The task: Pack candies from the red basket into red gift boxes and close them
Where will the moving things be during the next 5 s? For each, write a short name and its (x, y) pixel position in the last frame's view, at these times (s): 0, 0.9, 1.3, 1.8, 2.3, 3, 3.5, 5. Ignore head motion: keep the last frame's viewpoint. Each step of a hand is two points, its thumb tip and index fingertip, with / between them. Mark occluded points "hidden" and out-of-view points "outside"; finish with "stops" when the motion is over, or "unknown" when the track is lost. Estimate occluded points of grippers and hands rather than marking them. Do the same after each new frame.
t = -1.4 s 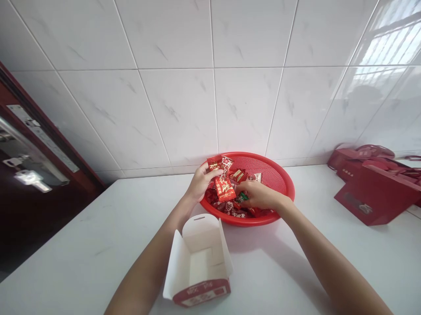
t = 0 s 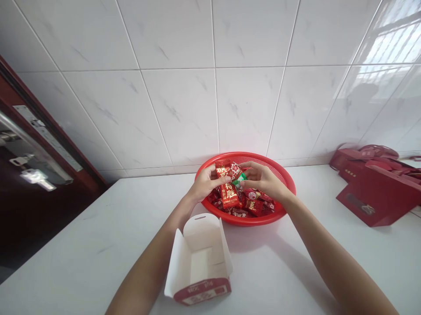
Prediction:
large red snack packet with gold lettering: (227, 188) (223, 184) (224, 185) (224, 184) (225, 186) (225, 189) (224, 185) (229, 174)
red and white patterned candy: (235, 171) (230, 165) (231, 166) (230, 166) (233, 168) (237, 176) (237, 175) (246, 166)
small green-wrapped candy: (240, 180) (255, 185) (256, 188) (258, 192) stops
dark red candy packet with white lettering: hidden hidden hidden (242, 184) (245, 177) (240, 192) (239, 189) (246, 181)
left hand: (235, 180)/(232, 169) (229, 170)/(224, 167) (230, 171)/(225, 168) (229, 171)/(224, 166) (232, 174)/(226, 167) (236, 185)/(232, 168) (232, 171)/(229, 175) (230, 187)/(228, 180)
right hand: (239, 184)/(237, 169) (253, 188)/(250, 192) (248, 195)/(239, 188) (244, 176)/(248, 179) (246, 168)/(249, 168) (235, 184)/(240, 184) (238, 179)/(246, 181) (247, 169)/(250, 171)

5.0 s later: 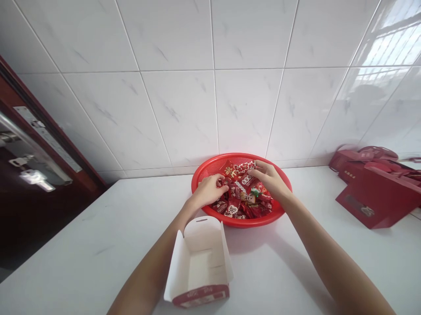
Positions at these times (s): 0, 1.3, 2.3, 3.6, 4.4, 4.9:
large red snack packet with gold lettering: (228, 175) (227, 169) (216, 166) stops
red and white patterned candy: (245, 167) (234, 173) (224, 163) stops
small green-wrapped candy: (255, 192) (255, 192) (250, 187) (249, 190) (249, 193) (251, 177)
dark red candy packet with white lettering: (245, 182) (233, 188) (228, 177) stops
left hand: (229, 188)/(227, 181) (236, 184)/(236, 170) (227, 172)/(225, 165) stops
right hand: (246, 170)/(249, 173) (236, 176)/(242, 177) (254, 192)/(248, 187) (251, 198)/(246, 189) (247, 202)/(244, 193) (245, 181)/(247, 175)

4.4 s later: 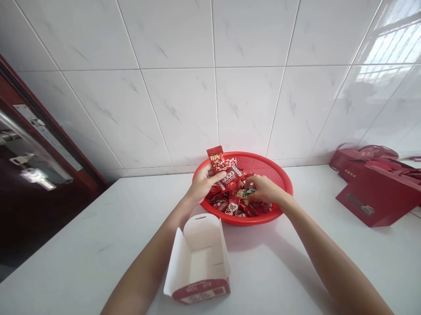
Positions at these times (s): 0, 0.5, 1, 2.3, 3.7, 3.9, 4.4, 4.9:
large red snack packet with gold lettering: (218, 164) (216, 164) (217, 164) (217, 165) (220, 164) (222, 165) (213, 167) (200, 190)
red and white patterned candy: (226, 164) (225, 163) (225, 163) (226, 164) (228, 165) (232, 169) (245, 157) hidden
small green-wrapped candy: (249, 192) (251, 176) (253, 173) hidden hidden hidden (252, 194) hidden
dark red candy packet with white lettering: (230, 178) (229, 178) (228, 178) (230, 178) (233, 180) (230, 184) (246, 177) (242, 201)
left hand: (229, 171)/(226, 164) (229, 171)/(226, 164) (229, 171)/(226, 164) (230, 171)/(226, 164) (233, 175)/(230, 165) (234, 176)/(232, 166) (219, 163)/(221, 163) (206, 193)/(214, 185)
right hand: (248, 201)/(245, 192) (246, 180)/(248, 174) (245, 176)/(248, 171) (250, 204)/(243, 210) (239, 166)/(242, 169) (231, 174)/(239, 172) (245, 163)/(252, 168) (233, 184)/(237, 185)

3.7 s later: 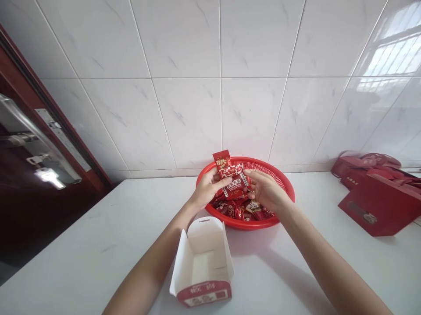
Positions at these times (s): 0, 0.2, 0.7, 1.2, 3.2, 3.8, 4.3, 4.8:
open red gift box with white interior: (203, 264) (203, 264) (203, 264) (203, 264) (211, 271) (212, 274) (217, 274) (217, 274)
large red snack packet with gold lettering: (224, 169) (226, 170) (217, 171) (205, 193) (220, 260) (220, 265) (222, 274) (224, 269)
red and white patterned candy: (232, 170) (235, 173) (248, 162) hidden hidden hidden hidden hidden
dark red candy packet with white lettering: (236, 185) (234, 188) (250, 182) (245, 205) hidden hidden hidden hidden
left hand: (237, 179)/(233, 169) (238, 180)/(235, 171) (224, 168)/(225, 168) (212, 196)/(219, 188) (202, 246)/(211, 253) (206, 243)/(223, 258) (215, 248)/(230, 269) unknown
right hand: (243, 171)/(246, 174) (235, 179)/(242, 176) (249, 169)/(255, 173) (236, 189)/(241, 189) (239, 204)/(247, 207) stops

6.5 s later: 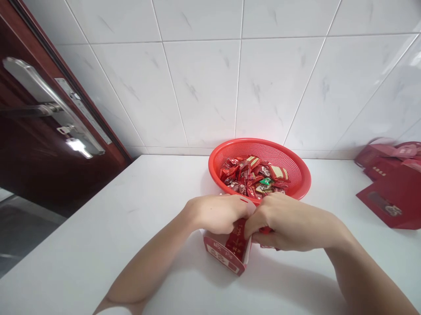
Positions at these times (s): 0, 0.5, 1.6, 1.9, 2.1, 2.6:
dark red candy packet with white lettering: hidden hidden hidden (290, 225) (270, 236) (265, 234)
left hand: (227, 228)/(241, 234) (224, 229)/(235, 238) (226, 232)/(228, 239) (233, 202)/(230, 218) (226, 201)/(222, 215) (236, 226)/(225, 222)
right hand: (261, 232)/(255, 252) (258, 232)/(261, 252) (268, 229)/(274, 243) (251, 206)/(256, 213) (233, 218)/(235, 222) (228, 217)/(242, 222)

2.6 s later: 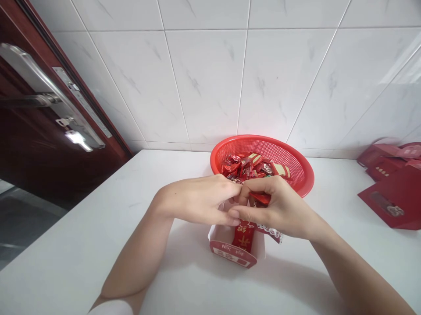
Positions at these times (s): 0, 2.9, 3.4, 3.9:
open red gift box with white interior: (236, 240) (254, 279) (247, 256) (245, 229)
red and white patterned candy: hidden hidden (238, 248) (231, 233)
dark red candy packet with white lettering: (268, 231) (239, 275) (237, 265) (235, 245)
left hand: (238, 223)/(228, 218) (234, 309)/(256, 245) (231, 267)/(271, 226) (227, 237)/(246, 203)
right hand: (230, 213)/(245, 219) (279, 273)/(286, 292) (250, 273)/(268, 282) (268, 233)/(259, 233)

